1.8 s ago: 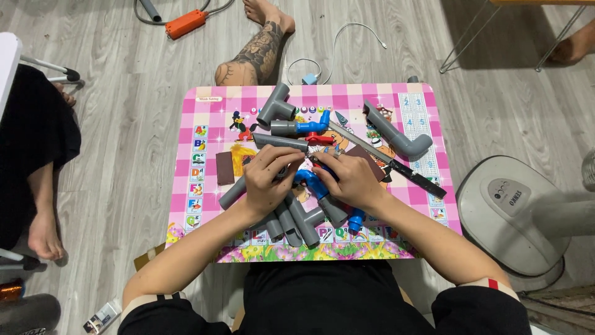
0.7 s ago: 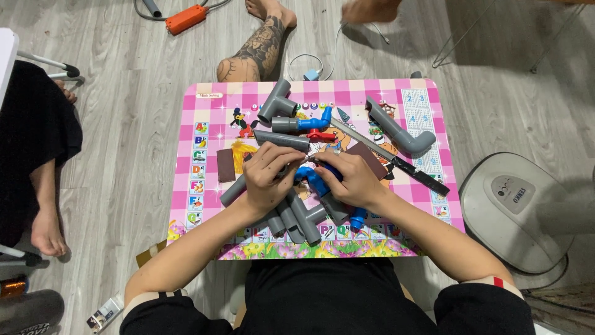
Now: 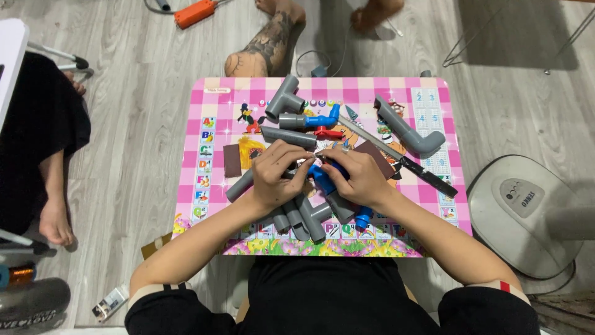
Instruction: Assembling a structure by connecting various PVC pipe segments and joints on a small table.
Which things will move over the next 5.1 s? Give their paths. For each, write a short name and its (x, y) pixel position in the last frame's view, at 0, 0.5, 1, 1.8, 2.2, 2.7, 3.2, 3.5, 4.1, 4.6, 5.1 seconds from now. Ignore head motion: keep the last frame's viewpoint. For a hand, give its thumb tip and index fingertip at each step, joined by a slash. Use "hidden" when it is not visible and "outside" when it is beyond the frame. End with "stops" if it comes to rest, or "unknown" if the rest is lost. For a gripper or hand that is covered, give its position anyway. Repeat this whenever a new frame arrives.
blue-handled cutting pliers: (333, 164) (332, 162) (332, 159) (334, 159) (332, 160) (335, 161) (334, 160) (333, 162) (480, 81) (500, 69) (479, 83)
left hand: (313, 154)/(312, 156) (313, 151)/(312, 150) (314, 149)/(312, 150) (314, 148)/(312, 148) (313, 147)/(313, 148) (317, 149)/(315, 148) (318, 148)/(316, 151) (316, 148)/(314, 148) (316, 151)/(317, 144) (314, 151)/(314, 141) (312, 157)/(301, 151)
right hand: (323, 166)/(320, 154) (325, 164)/(321, 155) (326, 161)/(323, 151) (327, 161)/(322, 145) (326, 162)/(322, 150) (325, 163)/(323, 152) (326, 162)/(323, 151) (324, 164)/(322, 155) (480, 70)/(459, 75) (498, 82)/(502, 74) (473, 82)/(482, 76)

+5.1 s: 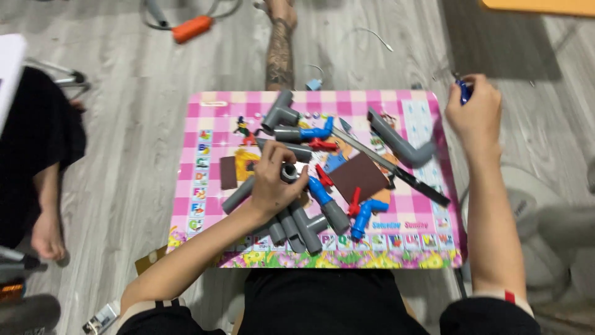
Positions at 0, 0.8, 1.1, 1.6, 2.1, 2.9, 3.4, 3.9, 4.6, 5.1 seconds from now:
short gray PVC pipe piece: (287, 172) (291, 168) (299, 165) (297, 159) (297, 158) (297, 165) (299, 165) (297, 168) (296, 156) (301, 155)
blue-handled cutting pliers: (463, 89) (335, 156) (336, 157) (342, 157) (336, 162) (331, 165) (329, 165) (326, 164) (334, 161) (333, 159)
left hand: (304, 167)/(293, 162) (311, 169)/(304, 152) (310, 169)/(308, 150) (306, 162)/(300, 143) (307, 163)/(298, 145) (309, 166)/(296, 156) (312, 168)/(294, 156) (310, 169)/(297, 157) (310, 158)/(299, 141) (307, 160)/(302, 138)
right hand: (458, 88)/(466, 83) (324, 156)/(324, 137) (324, 158)/(322, 139) (327, 156)/(327, 134) (322, 163)/(321, 142) (318, 165)/(315, 144) (318, 165)/(313, 146) (319, 166)/(315, 150) (320, 161)/(318, 142) (319, 158)/(319, 139)

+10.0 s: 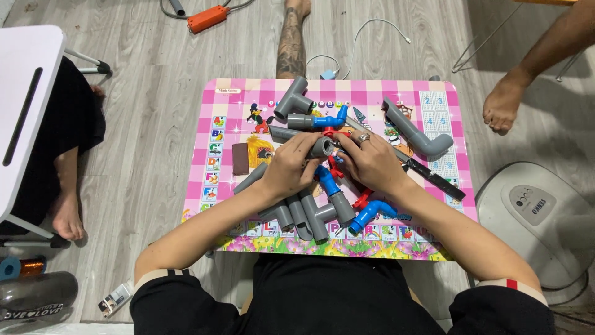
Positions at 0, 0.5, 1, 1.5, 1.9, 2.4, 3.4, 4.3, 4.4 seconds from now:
short gray PVC pipe piece: (318, 148) (317, 152) (322, 151) (320, 154) (316, 159) (319, 156) (321, 157) (313, 170) (313, 172)
blue-handled cutting pliers: (345, 151) (346, 152) (349, 151) (343, 154) (342, 158) (345, 153) (344, 156) (342, 167) (341, 168)
left hand: (323, 154)/(324, 133) (325, 158)/(326, 138) (329, 158)/(327, 136) (329, 160)/(325, 139) (329, 170)/(321, 154) (328, 162)/(323, 144) (330, 165)/(324, 146) (322, 179)/(321, 174) (322, 184)/(321, 177)
right hand: (338, 153)/(337, 133) (340, 155)/(338, 138) (340, 154)/(336, 135) (336, 155)/(336, 138) (339, 160)/(338, 144) (337, 156)/(334, 134) (336, 157)/(332, 139) (334, 170)/(333, 150) (335, 172)/(334, 152)

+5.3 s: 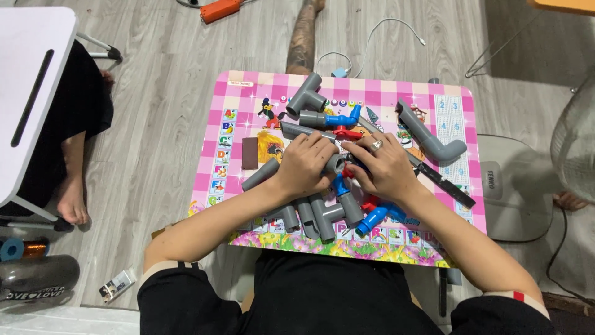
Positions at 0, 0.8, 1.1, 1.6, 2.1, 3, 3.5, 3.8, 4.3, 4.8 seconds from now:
short gray PVC pipe piece: (332, 165) (325, 170) (325, 175) (324, 160) (331, 144) (334, 143) (333, 142) (332, 142) (330, 139) (328, 136)
blue-handled cutting pliers: (356, 163) (351, 168) (352, 171) (361, 156) (362, 147) (363, 146) (362, 146) (360, 146) (361, 142) (363, 150)
left hand: (334, 167)/(336, 152) (331, 170)/(332, 164) (329, 177)/(331, 172) (336, 172)/(329, 146) (335, 148)/(340, 126) (338, 148)/(340, 128) (337, 148)/(339, 127) (335, 147)/(339, 127) (334, 146)/(336, 126) (336, 144)/(335, 122)
right hand: (344, 167)/(342, 145) (340, 174)/(346, 152) (344, 178)/(342, 153) (356, 166)/(350, 136) (355, 150)/(351, 128) (354, 148)/(351, 127) (353, 148)/(352, 125) (351, 146)/(350, 125) (354, 143)/(354, 125) (387, 163)/(400, 162)

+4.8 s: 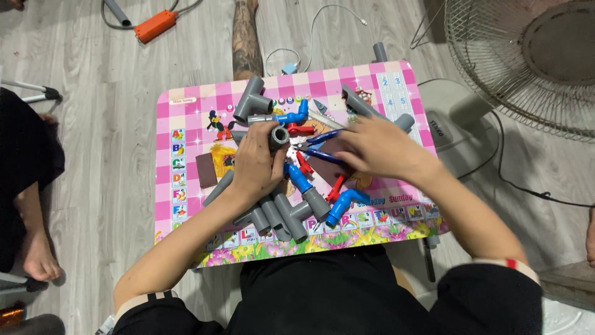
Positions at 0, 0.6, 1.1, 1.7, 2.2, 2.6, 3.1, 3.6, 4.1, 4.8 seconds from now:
blue-handled cutting pliers: (317, 147) (317, 147) (317, 147) (317, 147) (317, 147) (308, 148) (320, 127) (307, 138) stops
gray pedestal fan: (493, 93) (491, 96) (521, 123) (534, 128) (482, 149) stops
left hand: (286, 145)/(279, 124) (286, 147)/(276, 124) (284, 145)/(276, 121) (286, 148)/(279, 124) (280, 147)/(274, 120) (276, 144)/(267, 119) (278, 146)/(267, 123) (284, 147)/(277, 130) stops
right hand: (340, 154)/(352, 150) (505, 89)/(542, 69) (567, 96)/outside (559, 113)/outside (441, 117)/(441, 124) (324, 162)/(321, 139) (326, 147)/(309, 114) (303, 143)/(298, 119) (299, 144)/(297, 117) (303, 146)/(309, 128)

